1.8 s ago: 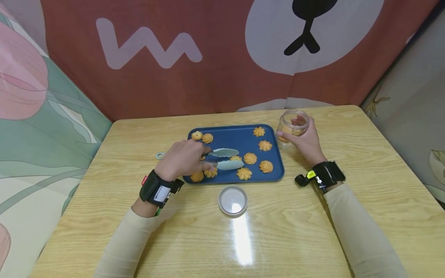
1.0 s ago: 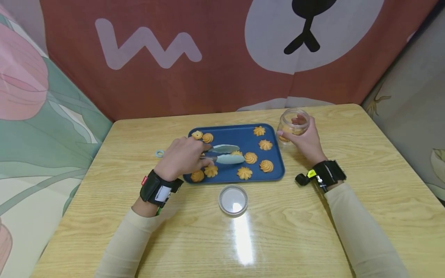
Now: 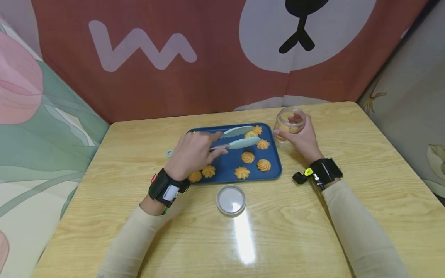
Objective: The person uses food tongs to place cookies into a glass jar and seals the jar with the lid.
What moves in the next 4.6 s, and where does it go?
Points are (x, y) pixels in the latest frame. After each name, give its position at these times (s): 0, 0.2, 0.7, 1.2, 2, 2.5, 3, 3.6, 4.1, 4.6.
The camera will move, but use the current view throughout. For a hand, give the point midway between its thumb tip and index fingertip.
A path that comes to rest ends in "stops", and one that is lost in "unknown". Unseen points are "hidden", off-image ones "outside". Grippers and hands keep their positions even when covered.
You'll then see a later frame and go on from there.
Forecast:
light blue food tongs: (221, 142) (226, 135) (240, 125) (252, 114) (263, 112) (261, 113) (248, 118) (240, 131) (238, 140) (238, 143)
golden ring-shaped cookie: (251, 137) (257, 129) (272, 121) (282, 111) (287, 112) hidden hidden hidden hidden hidden
left hand: (227, 143) (232, 136) (246, 126) (258, 116) (267, 118) (267, 116) (255, 121) (247, 132) (244, 142) (244, 146)

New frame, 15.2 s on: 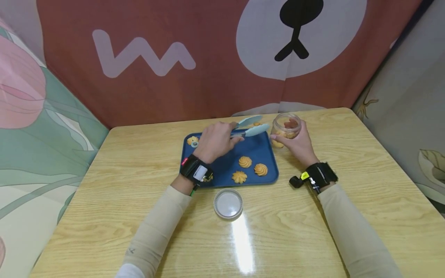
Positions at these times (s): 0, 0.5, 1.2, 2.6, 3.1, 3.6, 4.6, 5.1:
light blue food tongs: (236, 131) (244, 123) (257, 119) (252, 126) (237, 136) (221, 153) (218, 161) (219, 161)
golden flower-shaped cookie: (257, 125) (268, 115) (281, 112) hidden hidden hidden hidden hidden
left hand: (242, 134) (252, 121) (263, 121) (258, 129) (243, 138) (227, 156) (226, 164) (225, 165)

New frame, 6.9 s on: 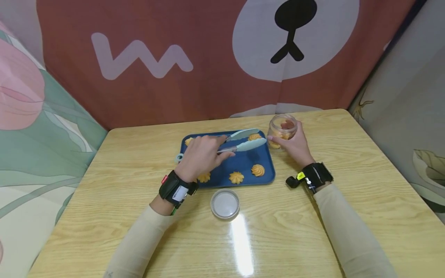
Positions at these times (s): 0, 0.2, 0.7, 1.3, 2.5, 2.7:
light blue food tongs: (227, 144) (228, 141) (240, 133) (253, 125) (259, 121) (258, 121)
golden swirl cookie: (254, 138) (257, 134) (267, 125) (278, 119) hidden hidden
left hand: (233, 148) (235, 144) (244, 137) (256, 130) (261, 128) (262, 126)

